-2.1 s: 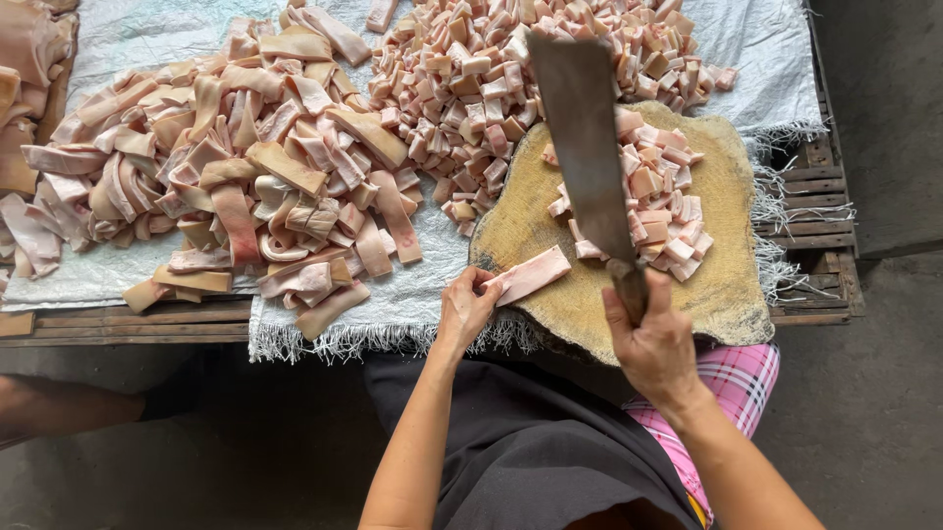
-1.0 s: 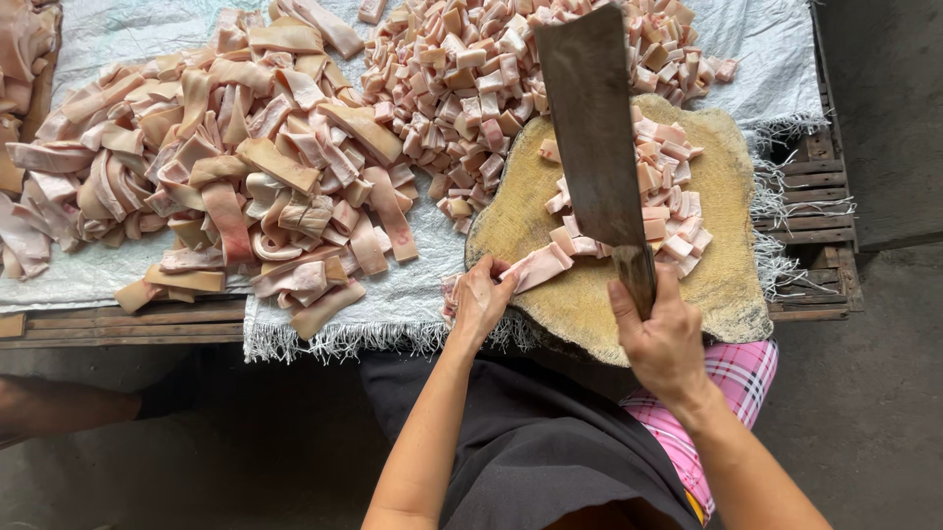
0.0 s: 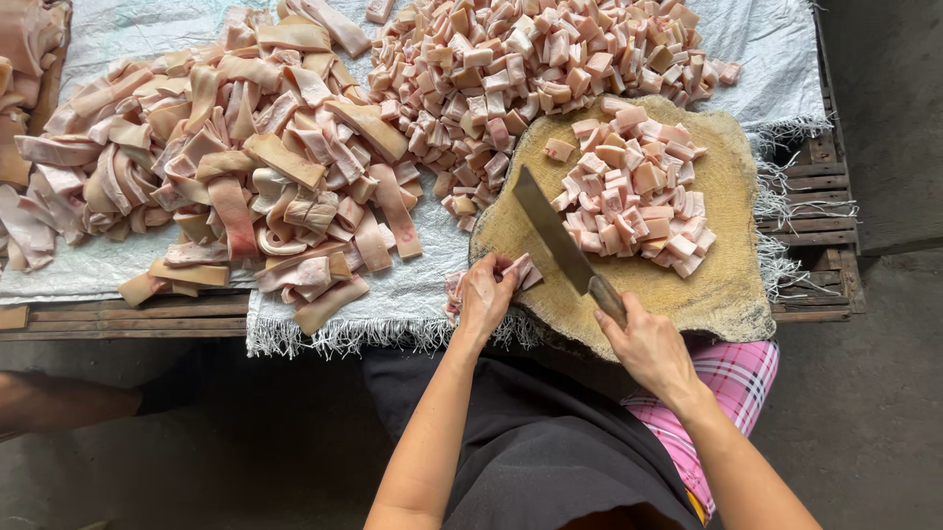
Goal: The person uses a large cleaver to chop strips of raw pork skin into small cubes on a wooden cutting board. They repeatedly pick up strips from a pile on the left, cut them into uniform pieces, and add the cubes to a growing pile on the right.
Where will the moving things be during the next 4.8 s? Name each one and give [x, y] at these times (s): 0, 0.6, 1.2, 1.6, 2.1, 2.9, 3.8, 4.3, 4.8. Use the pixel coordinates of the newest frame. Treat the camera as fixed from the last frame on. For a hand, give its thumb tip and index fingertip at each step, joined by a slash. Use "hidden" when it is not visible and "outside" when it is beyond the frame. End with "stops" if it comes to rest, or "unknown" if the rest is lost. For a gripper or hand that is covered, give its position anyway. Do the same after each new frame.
large cleaver: [563, 243] [514, 236] [646, 195] [570, 224] [606, 230] [603, 228] [593, 233] [553, 236] [562, 208]
pink pork skin strip: [520, 274] [522, 274] [538, 266] hidden hidden hidden hidden hidden hidden
pink pork skin strip: [332, 303] [332, 303] [332, 303] [332, 303] [328, 304] [550, 278] [526, 270] [519, 270] [531, 264]
left hand: [512, 268]/[506, 264] [506, 267]/[503, 259] [541, 275]/[531, 251] [477, 242]/[479, 215] [312, 330]/[303, 307] [497, 301]/[519, 271] [491, 267]/[490, 265] [487, 272]/[486, 273] [502, 268]/[498, 270]
right hand: [600, 313]/[617, 311] [549, 304]/[571, 296] [648, 273]/[649, 285] [603, 314]/[613, 313] [635, 303]/[659, 298] [631, 301]/[654, 288] [618, 309]/[635, 299] [583, 303]/[602, 294] [592, 300]/[608, 296]

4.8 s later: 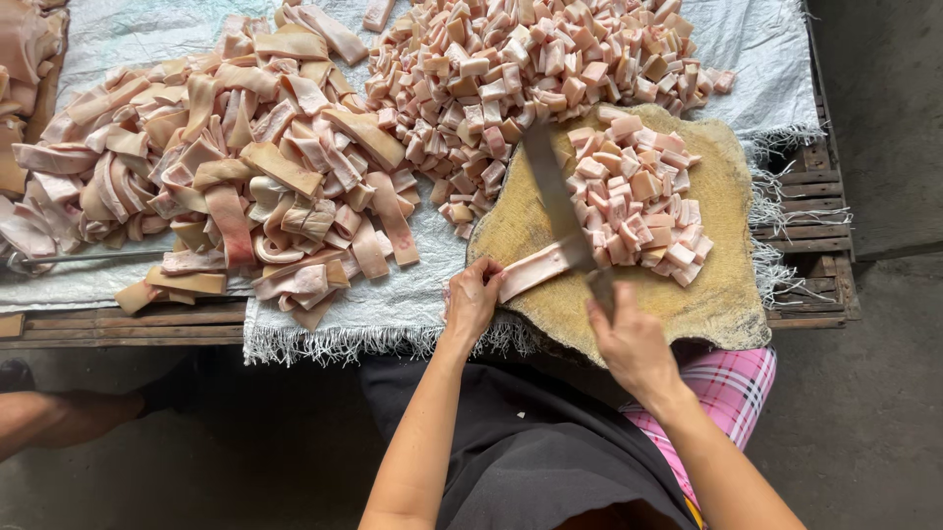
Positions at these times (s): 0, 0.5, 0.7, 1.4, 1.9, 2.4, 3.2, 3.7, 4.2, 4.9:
large cleaver: [563, 213] [593, 179] [556, 244] [559, 238] [532, 249] [514, 271] [597, 232] [588, 229] [560, 205] [541, 236]
long pink pork skin strip: [392, 218] [392, 218] [392, 218] [392, 218] [392, 218] [389, 218] [410, 259] [521, 270] [512, 274] [506, 275]
left hand: [502, 273]/[499, 275] [507, 271]/[505, 268] [507, 272]/[504, 272] [510, 270]/[513, 269] [511, 268]/[508, 267] [394, 247]/[389, 242] [409, 245]/[417, 242] [491, 276]/[487, 275] [473, 286]/[468, 285] [481, 282]/[477, 278]
right hand: [593, 305]/[609, 301] [603, 300]/[618, 298] [588, 318]/[607, 317] [591, 314]/[601, 317] [571, 323]/[587, 316] [562, 341]/[578, 334] [622, 303]/[645, 300] [617, 303]/[633, 298] [586, 297]/[608, 292] [573, 305]/[594, 296]

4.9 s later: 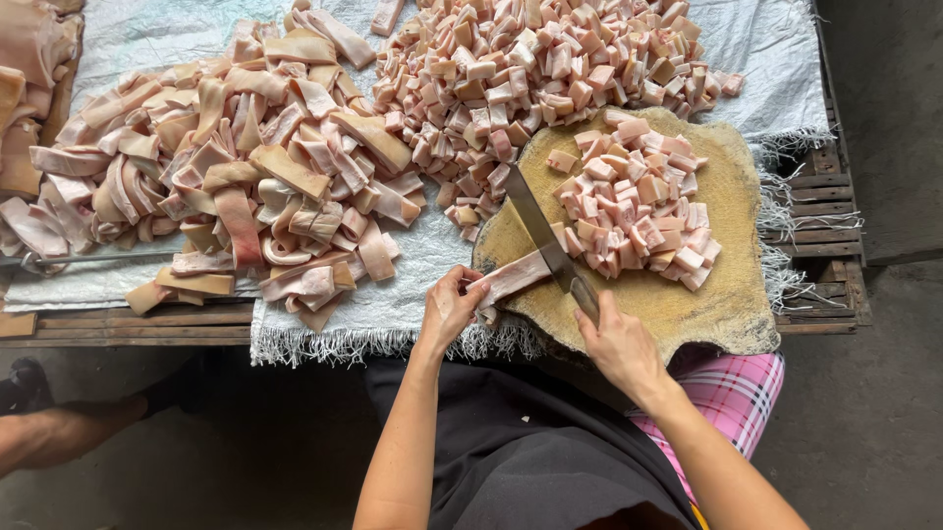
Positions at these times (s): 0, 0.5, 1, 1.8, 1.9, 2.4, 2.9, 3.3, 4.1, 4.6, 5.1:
large cleaver: [545, 238] [532, 241] [605, 175] [535, 222] [533, 248] [522, 232] [599, 224] [546, 193] [664, 200] [546, 236] [594, 240]
long pink pork skin strip: [510, 277] [510, 274] [531, 266] [528, 268] [525, 272] [521, 272] [525, 272] [526, 279] hidden hidden hidden
long pale pork skin strip: [376, 252] [376, 252] [376, 252] [376, 252] [376, 252] [376, 252] [376, 252] [376, 252] [376, 252] [376, 252] [351, 237]
left hand: [485, 284]/[481, 280] [493, 280]/[486, 277] [514, 267]/[510, 261] [514, 267]/[508, 267] [513, 266]/[507, 263] [501, 267]/[497, 259] [520, 274]/[511, 269] [521, 284]/[511, 279] [547, 251]/[536, 218] [405, 235]/[376, 217] [356, 251]/[361, 265]
right hand: [577, 307]/[598, 299] [570, 310]/[591, 309] [629, 281]/[647, 273] [575, 311]/[593, 307] [567, 318]/[588, 311] [566, 320]/[584, 311] [619, 293]/[624, 303] [587, 309]/[600, 301] [666, 300]/[670, 311] [586, 316]/[600, 311] [627, 312]/[650, 305]

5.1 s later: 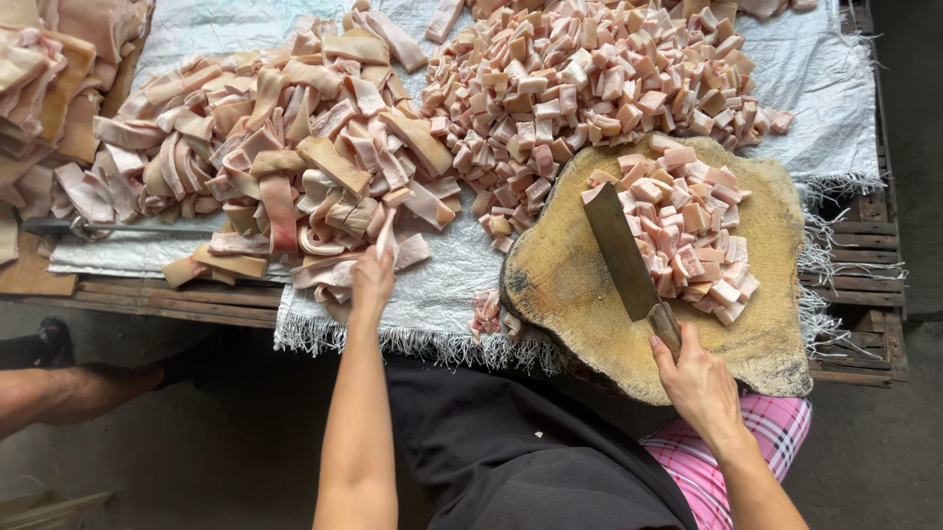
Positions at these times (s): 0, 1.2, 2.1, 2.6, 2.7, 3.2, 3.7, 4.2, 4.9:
large cleaver: [626, 262] [631, 199] [631, 157] [606, 219] [624, 171] [596, 244] [569, 251] [603, 199] [638, 230]
long pale pork skin strip: [386, 236] [522, 289] [518, 288] [513, 289] [522, 286] [512, 292] [518, 287] [529, 283] [556, 272]
left hand: [387, 250]/[389, 264] [474, 310]/[474, 308] [475, 304]/[477, 292] [473, 306]/[474, 295] [483, 306]/[485, 294] [480, 304]/[480, 292] [492, 301]/[493, 291] [508, 293]/[508, 283] [542, 278]/[533, 268]
right hand: [654, 338]/[676, 332] [647, 320]/[661, 313] [640, 306]/[659, 292] [638, 309]/[657, 302] [649, 307]/[669, 297] [623, 319]/[638, 320] [600, 325]/[619, 322] [615, 312]/[636, 309] [662, 310]/[680, 310]

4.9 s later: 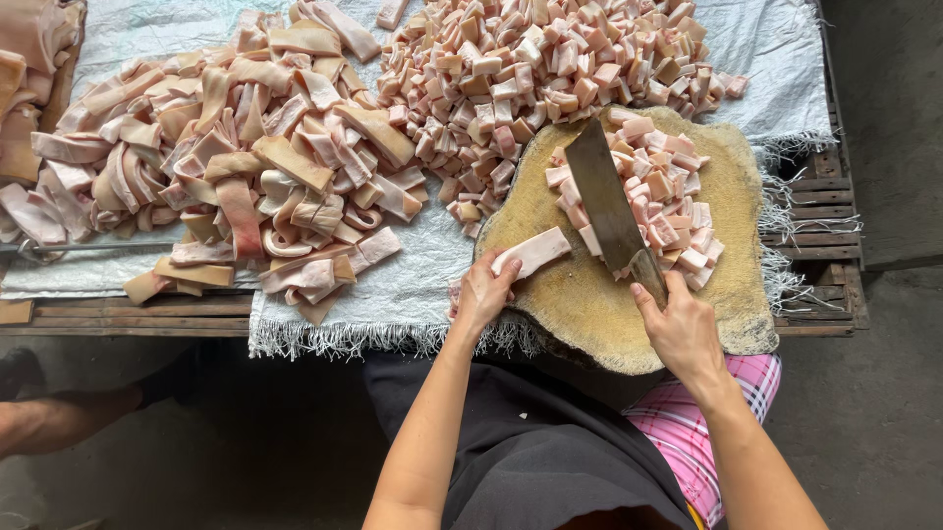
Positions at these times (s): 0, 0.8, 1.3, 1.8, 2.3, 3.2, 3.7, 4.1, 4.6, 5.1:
large cleaver: [609, 206] [607, 150] [593, 190] [570, 239] [553, 246] [539, 239] [766, 215] [689, 174] [603, 88] [613, 67]
long pale pork skin strip: [530, 255] [531, 256] [537, 256] [529, 265] [526, 270] [530, 278] hidden hidden hidden hidden
small heap of pork skin cubes: [653, 197] [653, 197] [653, 197] [653, 197] [653, 197] [653, 197] [672, 178] [644, 133] [566, 5] [544, 51]
left hand: [517, 262]/[509, 253] [503, 265]/[496, 261] [508, 267]/[501, 258] [511, 267]/[508, 259] [517, 265]/[512, 259] [537, 285]/[529, 273] [632, 273]/[578, 223] [634, 244]/[633, 187] [510, 82]/[510, 42] [484, 60]/[489, 31]
right hand: [636, 286]/[655, 284] [619, 279]/[634, 279] [620, 291]/[637, 280] [604, 317]/[618, 312] [590, 320]/[606, 317] [573, 309]/[591, 306] [737, 301]/[764, 302] [667, 260]/[688, 266] [585, 168]/[603, 166] [624, 160]/[636, 153]

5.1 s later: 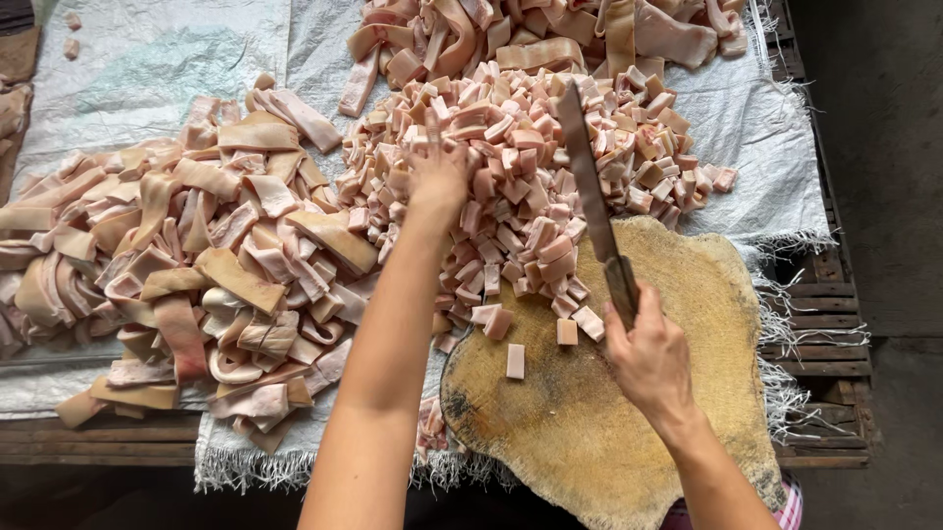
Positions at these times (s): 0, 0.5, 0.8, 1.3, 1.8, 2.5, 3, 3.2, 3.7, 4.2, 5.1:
large cleaver: [592, 199] [663, 305] [663, 308] [664, 301] [663, 297] [564, 329] [587, 332] [583, 336] [588, 331] [614, 328] [583, 327]
single pork skin cube: [516, 361] [516, 361] [516, 361] [516, 361] [516, 361] [476, 266] hidden hidden hidden hidden hidden
tan pork skin strip: [333, 238] [333, 238] [333, 238] [333, 238] [333, 238] [333, 238] [311, 242] [313, 252] [302, 436] stops
tan pork skin strip: [240, 280] [240, 280] [240, 280] [240, 280] [240, 280] [240, 280] [240, 280] [240, 280] [197, 283] [260, 295] [361, 374]
handful of pork skin strips: hidden hidden hidden hidden hidden [279, 255] [279, 255] [279, 255] [259, 268] [277, 271] [338, 385]
left hand: [449, 167]/[454, 135] [577, 297]/[595, 265] [529, 235]/[521, 187] [457, 178]/[426, 148] [489, 273]/[492, 255] [456, 285]/[454, 257] [341, 240]/[303, 231] [333, 233]/[301, 230] [257, 283]/[240, 266] [279, 244]/[251, 229] [298, 332]/[278, 318]
right hand: [609, 309]/[623, 294] [662, 402]/[682, 391] [667, 402]/[688, 402] [665, 394]/[695, 386] [669, 389]/[692, 388] [591, 424]/[607, 411] [603, 427]/[628, 424] [604, 429]/[625, 428] [603, 421]/[627, 427] [623, 419]/[646, 420] [596, 426]/[626, 425]

